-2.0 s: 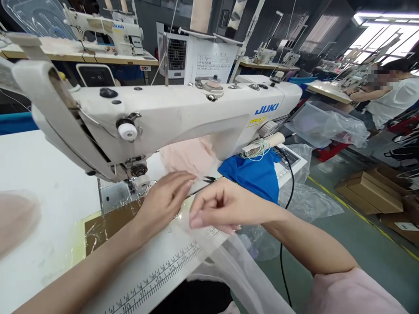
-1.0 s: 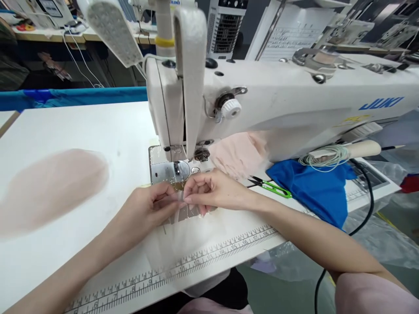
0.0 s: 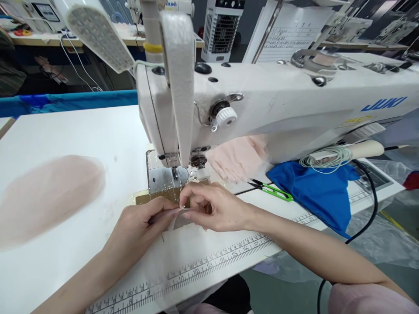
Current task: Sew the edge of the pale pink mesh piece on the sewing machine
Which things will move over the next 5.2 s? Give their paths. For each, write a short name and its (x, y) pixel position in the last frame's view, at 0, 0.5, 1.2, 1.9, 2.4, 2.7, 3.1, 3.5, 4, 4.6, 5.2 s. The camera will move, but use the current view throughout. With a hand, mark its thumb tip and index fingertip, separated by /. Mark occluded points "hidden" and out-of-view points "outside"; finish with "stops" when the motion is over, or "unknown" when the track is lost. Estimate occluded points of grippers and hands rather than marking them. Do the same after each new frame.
pale pink mesh piece: (177, 229) (171, 242) (185, 219) (189, 207) (189, 208) (189, 208) (189, 207) (189, 206) (185, 202) (183, 186) (183, 201)
left hand: (177, 211)/(177, 215) (176, 214)/(178, 214) (170, 210)/(180, 201) (177, 206)/(185, 187) (177, 203)/(184, 183) (176, 203)/(182, 182) (175, 201)/(180, 183) (173, 201)/(178, 183) (167, 211)/(169, 214) (178, 190)/(175, 201) (175, 207)/(184, 209)
right hand: (186, 216)/(183, 209) (190, 217)/(188, 218) (184, 189)/(181, 194) (186, 188)/(188, 183) (185, 186)/(188, 182) (185, 186)/(188, 181) (186, 185)/(187, 180) (189, 182)/(189, 179) (201, 197)/(202, 204) (194, 181)/(187, 181) (196, 197)/(188, 201)

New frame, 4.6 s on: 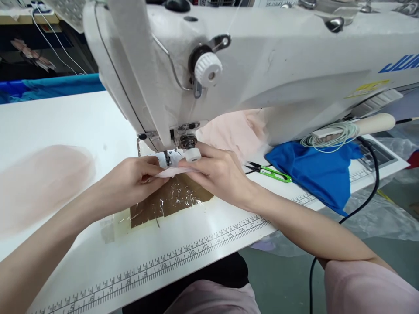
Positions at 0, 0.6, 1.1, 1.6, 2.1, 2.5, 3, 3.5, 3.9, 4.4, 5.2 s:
pale pink mesh piece: (173, 171) (175, 187) (173, 184) (174, 192) (172, 181) (173, 181) (172, 177) (171, 171) (168, 167) stops
left hand: (168, 176)/(167, 187) (166, 193)/(177, 194) (169, 191)/(171, 194) (170, 207)/(173, 208) (168, 210)/(179, 196) (168, 210)/(179, 197) (166, 197)/(175, 185) (163, 182)/(172, 170) (165, 189)/(170, 181) (166, 194)/(174, 181) (167, 190)/(172, 172)
right hand: (184, 165)/(178, 165) (187, 182)/(180, 186) (177, 179)/(175, 181) (179, 200)/(183, 200) (192, 202)/(183, 199) (193, 201)/(184, 200) (189, 191)/(182, 188) (187, 174)/(178, 175) (183, 175)/(178, 177) (183, 180)/(176, 180) (183, 172)/(176, 173)

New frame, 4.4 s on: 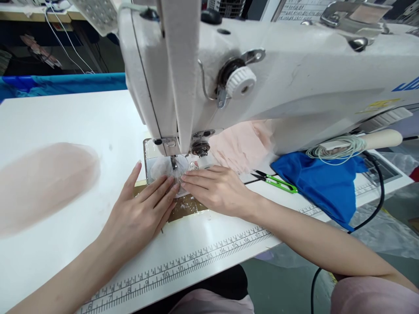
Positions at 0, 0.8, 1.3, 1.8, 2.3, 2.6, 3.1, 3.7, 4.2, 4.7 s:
pale pink mesh piece: (175, 172) (175, 170) (175, 169) (172, 167) (174, 166) (169, 172) (172, 191) (183, 190) stops
left hand: (173, 199)/(181, 185) (174, 195)/(180, 177) (175, 194)/(178, 174) (176, 192)/(178, 169) (174, 190)/(173, 163) (169, 189)/(164, 178) (162, 184)/(174, 174) (177, 196)/(180, 175) stops
right hand: (191, 185)/(183, 185) (191, 177)/(183, 178) (190, 175)/(183, 176) (190, 174)/(180, 174) (190, 172)/(181, 172) (194, 175)/(183, 173) (189, 184)/(181, 189) (185, 179)/(184, 171) stops

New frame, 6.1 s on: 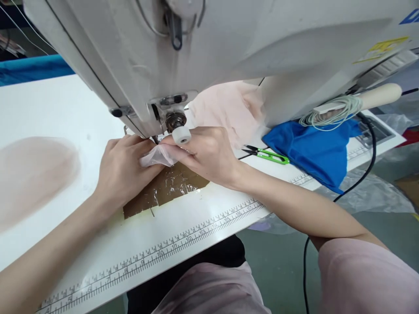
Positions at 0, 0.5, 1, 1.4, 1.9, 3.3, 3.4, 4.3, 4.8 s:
pale pink mesh piece: (159, 156) (160, 163) (162, 170) (161, 170) (160, 166) (159, 156) (158, 155) (158, 150) (148, 151)
left hand: (163, 153)/(159, 153) (157, 159)/(158, 159) (154, 184)/(162, 165) (153, 182)/(161, 164) (151, 176)/(159, 157) (157, 183)/(163, 161) (157, 184)/(162, 163) (154, 169)/(156, 147) (146, 168)/(142, 150)
right hand: (163, 142)/(171, 148) (165, 154)/(166, 159) (173, 176)/(172, 180) (176, 174)/(171, 179) (173, 170)/(170, 174) (172, 165)/(167, 165) (173, 167)/(166, 165) (178, 158)/(164, 154) (175, 158)/(165, 157)

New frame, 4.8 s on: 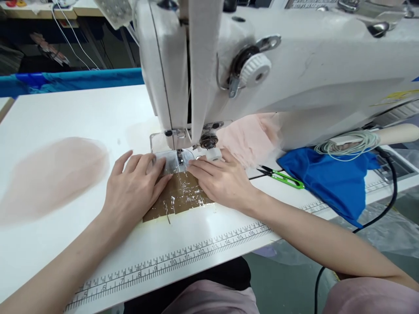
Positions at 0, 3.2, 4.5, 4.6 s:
pale pink mesh piece: hidden (179, 211) (188, 217) (187, 216)
left hand: (170, 176)/(167, 159) (160, 186)/(163, 183) (181, 203)/(172, 186) (179, 197)/(172, 189)

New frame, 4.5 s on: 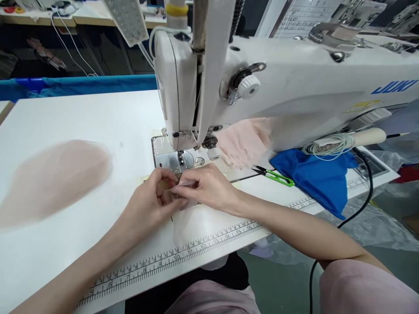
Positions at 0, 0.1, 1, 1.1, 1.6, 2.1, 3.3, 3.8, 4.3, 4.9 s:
pale pink mesh piece: (191, 212) (191, 212) (185, 205) (184, 204) (183, 205) (183, 206) (195, 202) (198, 195) (199, 194) (195, 194)
left hand: (185, 199)/(175, 184) (183, 194)/(176, 187) (175, 187)/(179, 189) (174, 187)/(178, 190) (176, 189)/(177, 193) (175, 191)/(174, 196) (182, 189)/(187, 183) (184, 191)/(191, 183) (183, 188)/(194, 178) (185, 186)/(191, 175)
right hand: (173, 188)/(184, 193) (174, 189)/(184, 192) (187, 186)/(183, 184) (187, 187)/(184, 186) (188, 189)/(183, 187) (188, 189)/(182, 188) (191, 173)/(189, 178) (187, 174)/(185, 160) (192, 168)/(188, 163) (192, 177)/(188, 168)

